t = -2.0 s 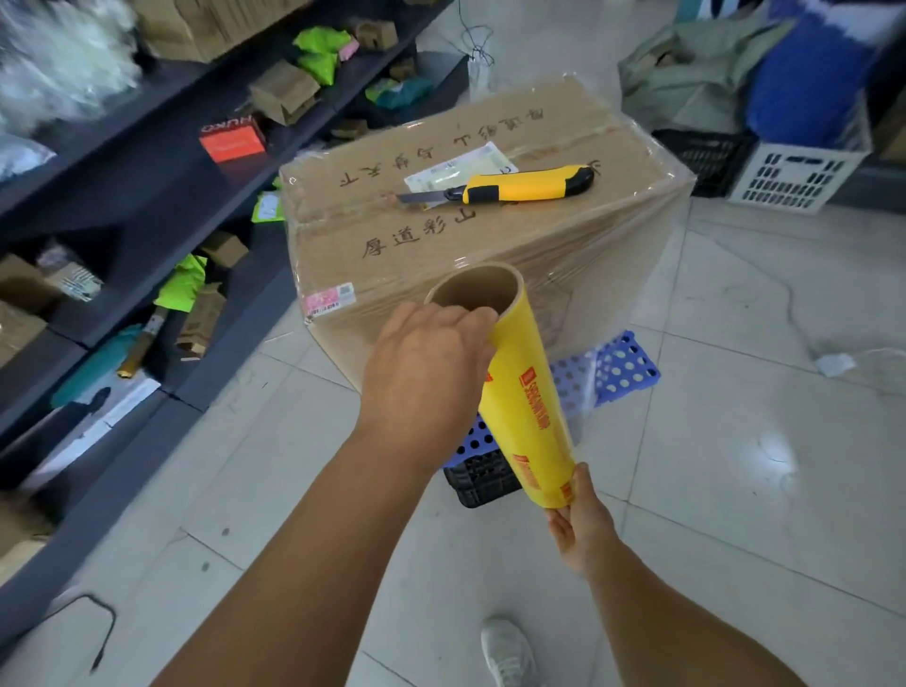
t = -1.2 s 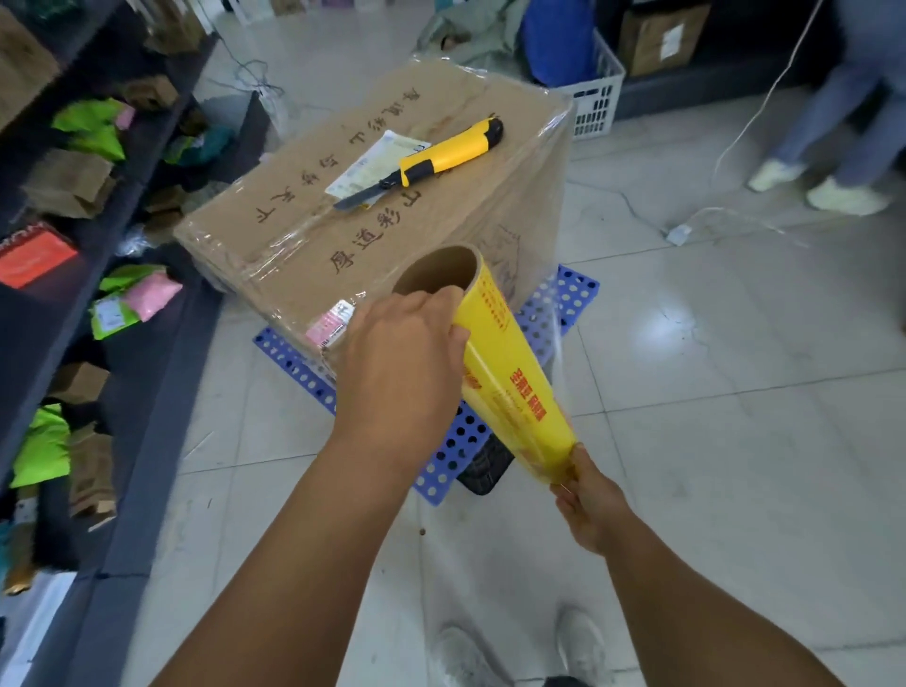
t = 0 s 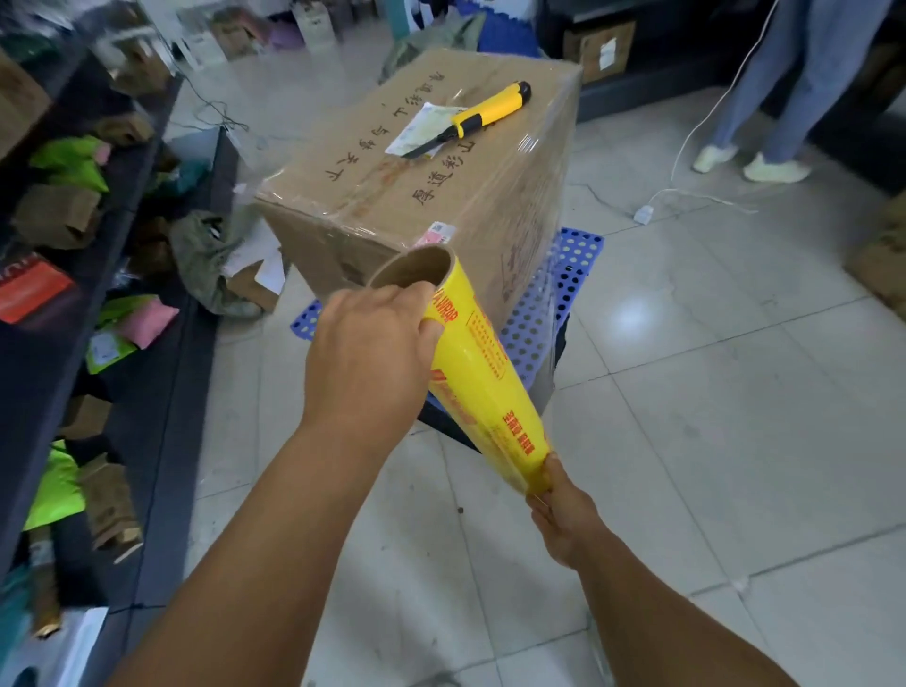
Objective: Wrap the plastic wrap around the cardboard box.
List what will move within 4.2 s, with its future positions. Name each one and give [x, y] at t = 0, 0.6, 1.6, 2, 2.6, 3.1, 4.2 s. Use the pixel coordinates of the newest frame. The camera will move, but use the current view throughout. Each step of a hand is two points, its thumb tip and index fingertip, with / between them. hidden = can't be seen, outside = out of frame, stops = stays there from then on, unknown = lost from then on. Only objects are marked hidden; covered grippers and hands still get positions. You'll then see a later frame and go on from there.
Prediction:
yellow plastic wrap roll: [473, 371] [390, 379] [340, 334] [338, 330] [337, 333] [301, 324] [250, 273]
left hand: [420, 323]/[415, 307] [309, 335]/[304, 326] [239, 263]/[252, 267] [229, 252]/[249, 253] [234, 250]/[252, 241] [212, 240]/[221, 227] [162, 194]/[170, 179]
right hand: [547, 454]/[540, 478] [462, 462]/[457, 482] [392, 435]/[394, 451] [383, 435]/[384, 451] [359, 454]/[360, 455] [311, 443]/[321, 447] [258, 373]/[276, 385]

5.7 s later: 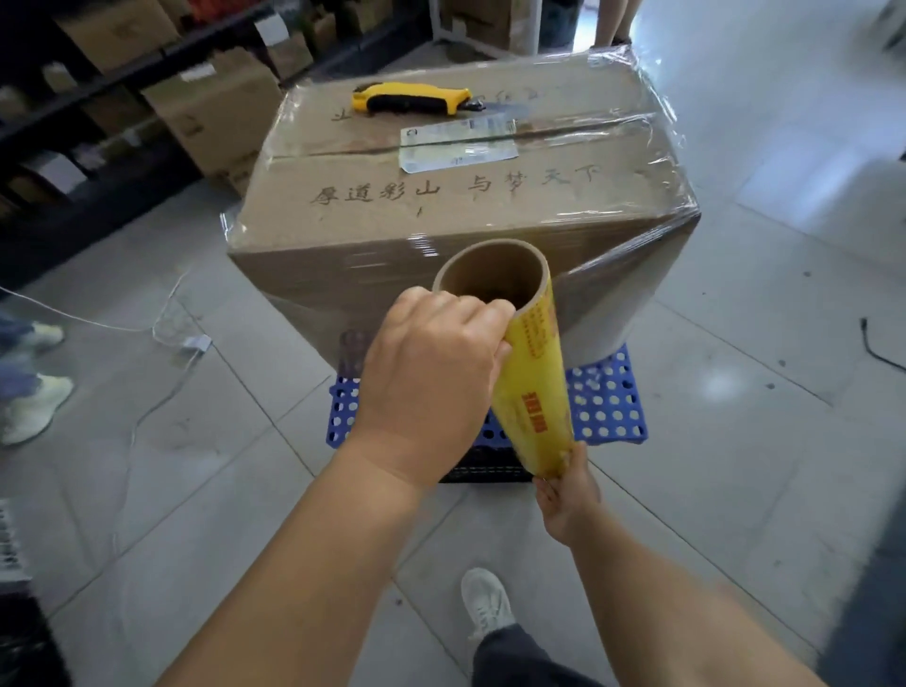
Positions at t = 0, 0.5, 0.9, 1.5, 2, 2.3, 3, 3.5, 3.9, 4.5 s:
yellow plastic wrap roll: [525, 364] [471, 378] [408, 394] [330, 403] [249, 387] [212, 365] [234, 275] [268, 256] [267, 251] [258, 200]
left hand: [505, 334]/[497, 325] [397, 340]/[404, 321] [317, 339]/[324, 319] [193, 353]/[203, 336] [94, 320]/[99, 307] [63, 294]/[67, 278] [104, 197]/[124, 193] [153, 162]/[170, 162] [156, 135]/[180, 147] [174, 79]/[197, 98]
right hand: [574, 436]/[557, 450] [527, 468]/[512, 473] [465, 499]/[457, 502] [394, 513]/[392, 513] [309, 498]/[324, 501] [275, 472]/[288, 472] [280, 379]/[289, 382] [291, 353]/[298, 362] [278, 351]/[290, 357] [259, 292]/[279, 299]

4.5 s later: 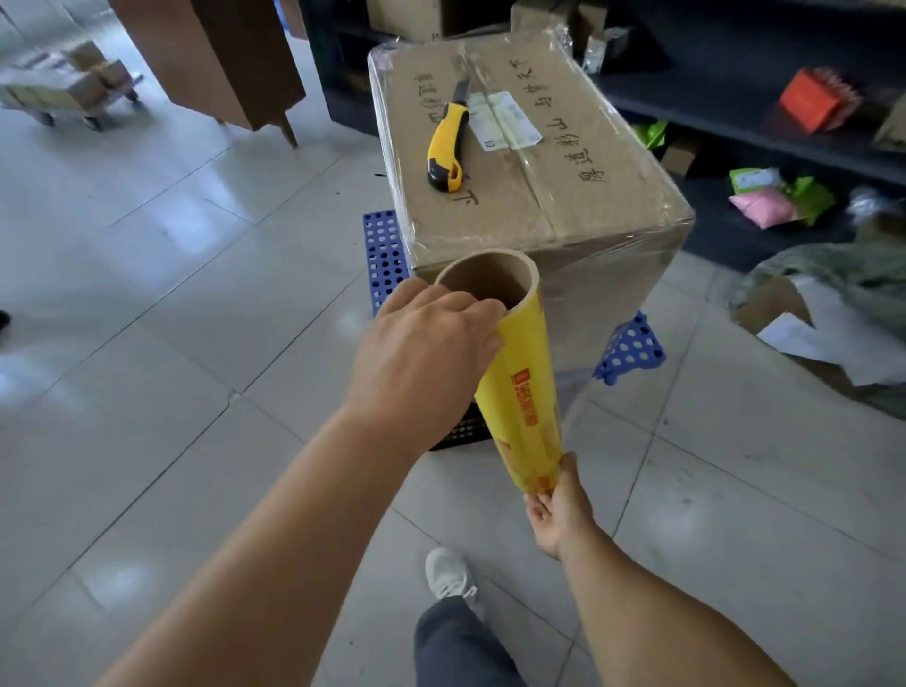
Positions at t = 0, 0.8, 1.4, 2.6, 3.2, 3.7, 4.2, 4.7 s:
yellow plastic wrap roll: [514, 377] [447, 378] [376, 347] [338, 256] [311, 220] [305, 196] [336, 173] [341, 164]
left hand: [498, 327]/[485, 339] [381, 310]/[367, 326] [272, 267]/[283, 267] [243, 141]/[261, 155] [239, 102]/[258, 113] [254, 91]/[265, 90] [283, 63]/[296, 73] [290, 41]/[311, 60]
right hand: [566, 451]/[538, 467] [490, 459]/[468, 461] [411, 447]/[399, 440] [351, 360]/[354, 363] [307, 323]/[319, 333] [295, 292]/[307, 300] [321, 262]/[334, 275] [317, 251]/[329, 266]

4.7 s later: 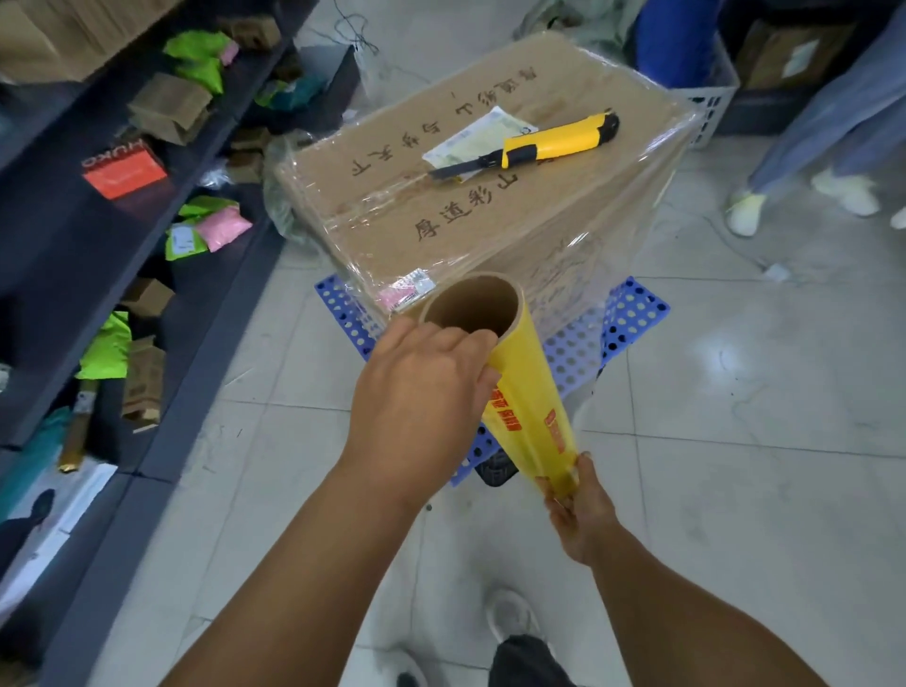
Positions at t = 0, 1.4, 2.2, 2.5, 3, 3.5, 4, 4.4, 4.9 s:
yellow plastic wrap roll: [515, 387] [405, 423] [301, 380] [287, 365] [296, 327] [291, 316] [273, 299] [266, 275] [283, 220]
left hand: [495, 362]/[482, 355] [310, 399]/[305, 397] [163, 340]/[181, 333] [150, 314]/[163, 313] [176, 251]/[180, 250] [179, 224]/[192, 221] [148, 194]/[176, 193] [157, 169]/[180, 168] [204, 113]/[222, 111]
right hand: [582, 449]/[561, 469] [473, 511]/[463, 525] [362, 470]/[364, 483] [348, 460]/[349, 473] [337, 427]/[337, 434] [313, 417]/[318, 410] [283, 383]/[302, 385] [275, 359]/[296, 358] [283, 299]/[303, 305]

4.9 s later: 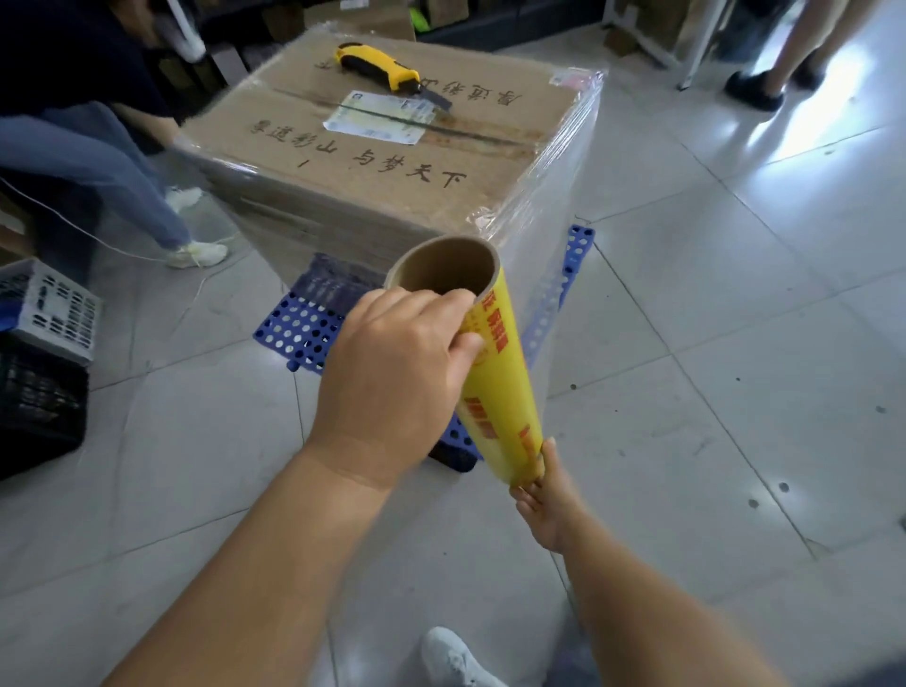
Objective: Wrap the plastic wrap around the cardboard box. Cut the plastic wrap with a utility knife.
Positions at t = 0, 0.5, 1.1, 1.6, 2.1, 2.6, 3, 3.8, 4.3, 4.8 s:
yellow plastic wrap roll: [490, 365] [419, 361] [398, 341] [362, 334] [304, 299] [282, 273] [284, 268] [202, 260] [201, 248] [201, 248]
left hand: [469, 334]/[456, 303] [327, 335]/[323, 311] [237, 288]/[249, 279] [179, 254]/[198, 241] [98, 211]/[128, 197] [83, 196]/[103, 176] [83, 189]/[109, 180] [106, 229]/[122, 184] [55, 95]/[68, 21] [234, 24]/outside
right hand: [542, 437]/[518, 457] [469, 440]/[460, 457] [416, 420]/[412, 425] [364, 415]/[369, 419] [288, 380]/[300, 382] [267, 347]/[274, 347] [275, 337]/[279, 336] [244, 324]/[272, 340] [115, 104]/[171, 121] [334, 53]/[374, 29]

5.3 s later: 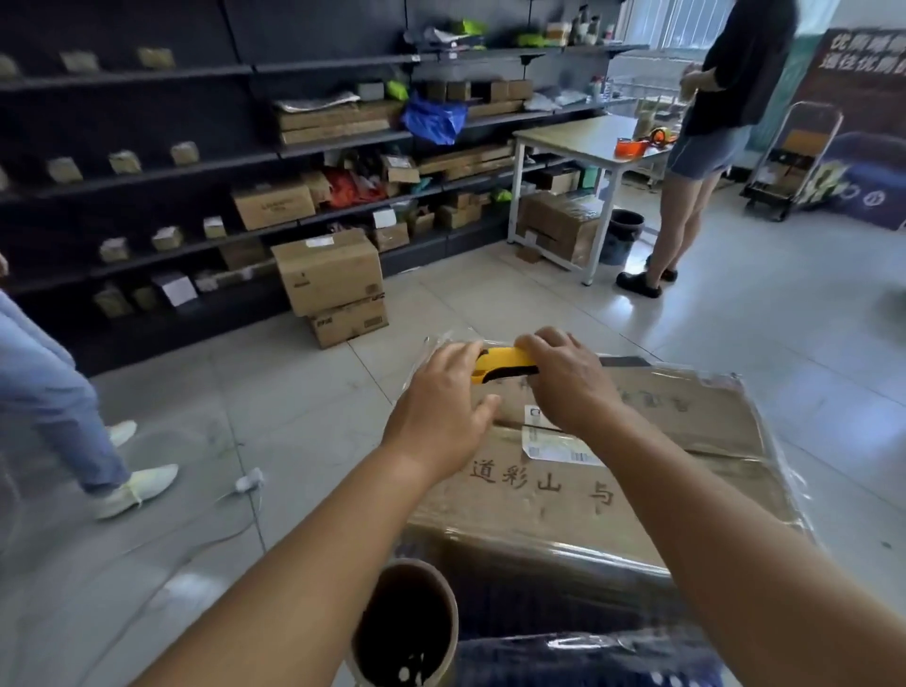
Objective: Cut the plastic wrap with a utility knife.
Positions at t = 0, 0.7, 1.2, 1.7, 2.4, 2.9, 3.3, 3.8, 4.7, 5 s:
yellow and black utility knife: [527, 363] [602, 587] outside outside outside outside outside outside outside outside
left hand: [499, 384]/[484, 327] outside/[591, 657] outside/[555, 597] outside/[533, 679] outside/[517, 642] outside/[493, 682] outside/[491, 665] outside/[492, 679] outside/[519, 672] outside/[526, 668]
right hand: [531, 369]/[514, 340] [597, 575]/[576, 584] outside outside outside outside outside outside outside outside

